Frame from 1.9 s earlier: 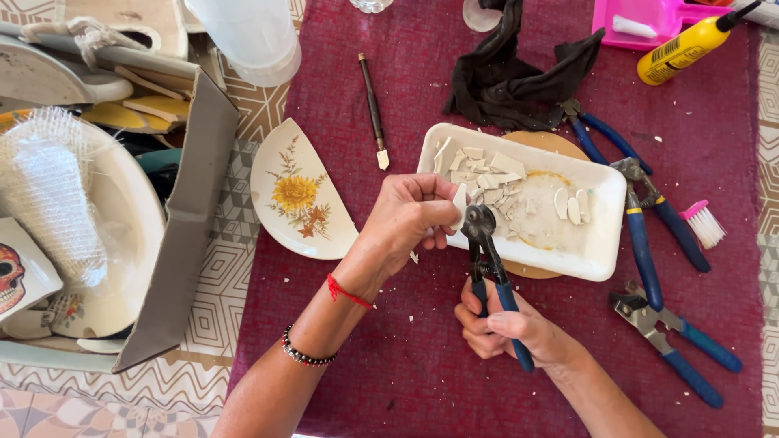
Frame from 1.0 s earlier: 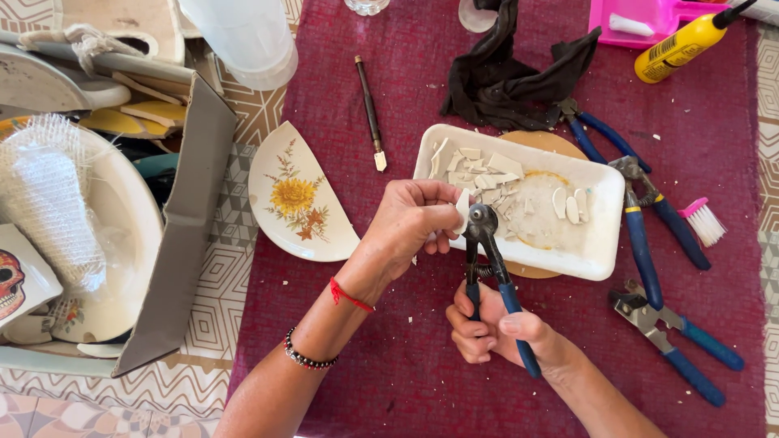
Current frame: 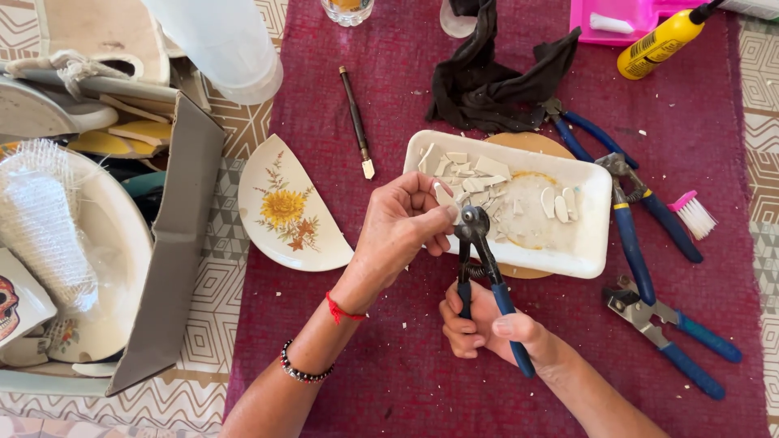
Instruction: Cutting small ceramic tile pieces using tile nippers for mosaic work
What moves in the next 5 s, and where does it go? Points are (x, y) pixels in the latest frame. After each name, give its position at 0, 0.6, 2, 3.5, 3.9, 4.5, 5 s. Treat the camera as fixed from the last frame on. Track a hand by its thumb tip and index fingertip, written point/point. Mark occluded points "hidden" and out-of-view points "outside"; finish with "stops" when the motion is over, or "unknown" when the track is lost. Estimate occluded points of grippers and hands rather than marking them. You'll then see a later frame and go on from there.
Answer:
blue-handled black wheeled tile nippers: (482, 269) (484, 268) (479, 269) (481, 271) (481, 274) (482, 265) (493, 257)
left hand: (455, 208)/(448, 203) (453, 210)/(444, 197) (451, 211)/(440, 204) (449, 214)/(435, 202) (449, 215)/(437, 202) (449, 213)/(432, 200) (454, 210)/(459, 199)
right hand: (493, 327)/(462, 315) (494, 323)/(466, 314) (474, 329)/(460, 316) (480, 336)/(473, 320) (496, 337)/(466, 323) (478, 321)/(473, 315) (498, 313)/(474, 301)

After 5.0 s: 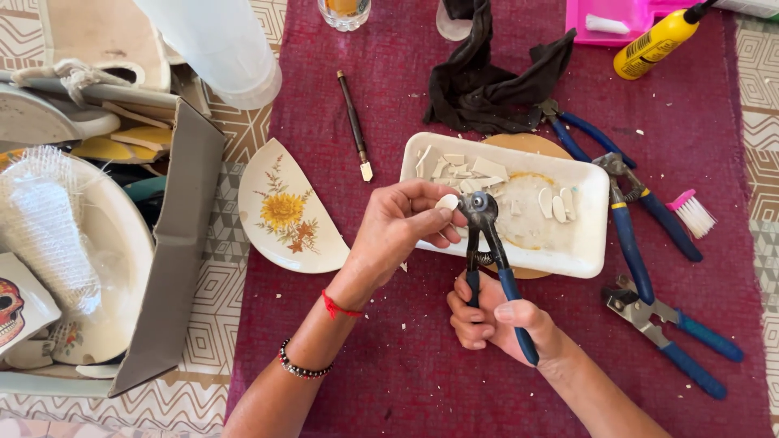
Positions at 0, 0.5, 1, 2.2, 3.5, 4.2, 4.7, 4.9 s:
right hand: (495, 313)/(471, 301) (495, 319)/(466, 305) (493, 323)/(467, 308) (493, 327)/(469, 314) (478, 327)/(472, 313) (483, 324)/(473, 313) (476, 323)/(465, 306) (479, 318)/(466, 303)

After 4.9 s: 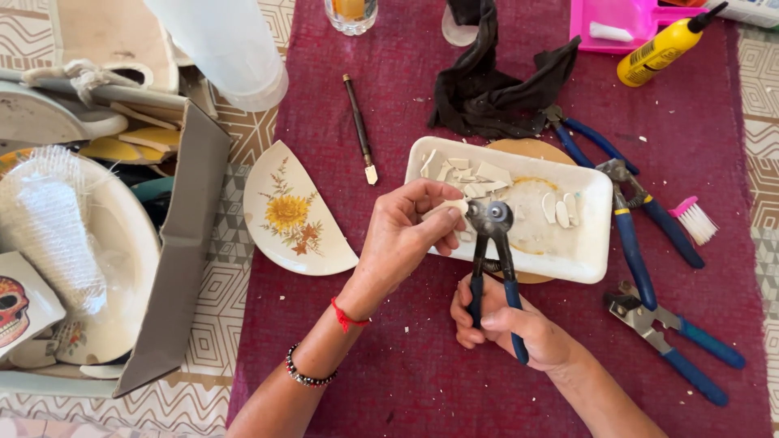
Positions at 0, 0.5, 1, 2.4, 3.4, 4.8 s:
left hand: (455, 211)/(461, 199) (456, 217)/(458, 212) stops

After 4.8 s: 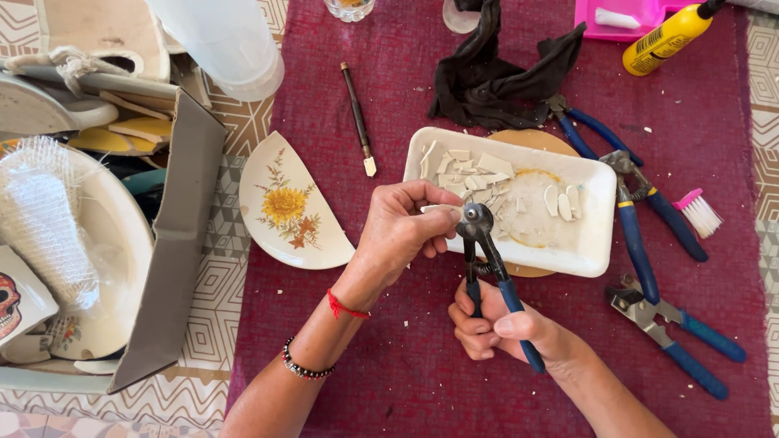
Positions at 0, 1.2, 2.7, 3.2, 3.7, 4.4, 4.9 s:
blue-handled black wheeled tile nippers: (487, 266) (503, 251) (501, 256) (494, 258) (489, 263) stops
small white ceramic shard: (442, 211) (457, 192) (437, 183) (452, 191) (454, 197) (450, 198) (448, 195)
left hand: (457, 213)/(460, 209) (448, 188)/(470, 171) (440, 179)/(443, 161) (455, 201)/(448, 182) (457, 205)/(449, 200) (456, 209)/(451, 201) (457, 203)/(444, 202)
right hand: (493, 326)/(475, 314) (504, 313)/(482, 297) (503, 323)/(477, 303) (497, 325)/(473, 303) (491, 329)/(468, 309) (497, 328)/(469, 311) (487, 327)/(470, 310)

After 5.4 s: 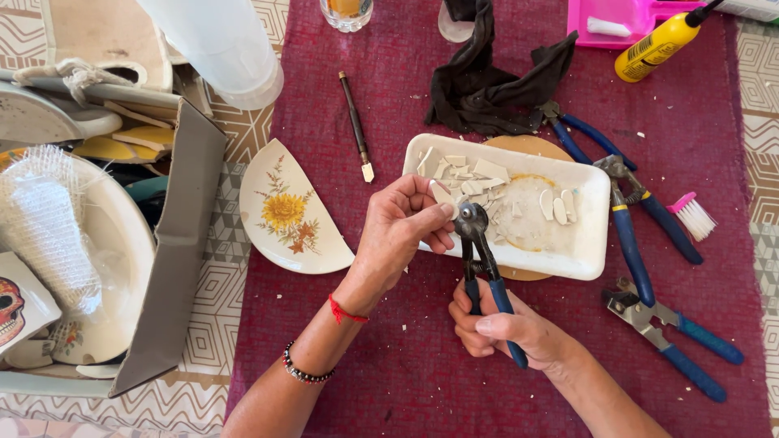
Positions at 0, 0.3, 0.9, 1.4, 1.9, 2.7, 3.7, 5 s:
left hand: (452, 207)/(440, 208) (453, 208)/(440, 210) (453, 208)/(439, 208) (454, 208)/(440, 206) (453, 212)/(439, 209) (452, 214)/(443, 210) (451, 218)/(442, 212) (451, 223)/(443, 216)

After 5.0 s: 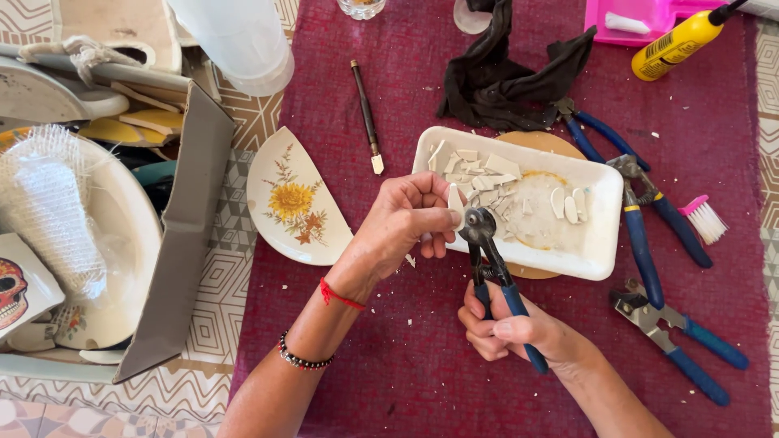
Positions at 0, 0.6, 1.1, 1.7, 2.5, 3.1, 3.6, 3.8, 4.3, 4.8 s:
blue-handled black wheeled tile nippers: (492, 270) (493, 270) (490, 268) (490, 271) (489, 267) (508, 256) (505, 259) (504, 259) (498, 267) (496, 268)
left hand: (462, 218)/(454, 211) (464, 219)/(475, 203) (457, 222)/(472, 208) (455, 224)/(476, 208) (453, 226)/(477, 208) (467, 201)/(473, 198) (464, 194)/(473, 197) (468, 201)/(469, 205) (467, 212)/(476, 192) (463, 216)/(475, 199)
right hand: (494, 331)/(482, 316) (497, 333)/(483, 318) (477, 323)/(487, 321) (483, 329)/(481, 319) (476, 317)/(489, 322) (511, 309)/(490, 303) (506, 315)/(486, 304) (509, 315)/(486, 303) (503, 328)/(481, 312) (499, 328)/(481, 315)

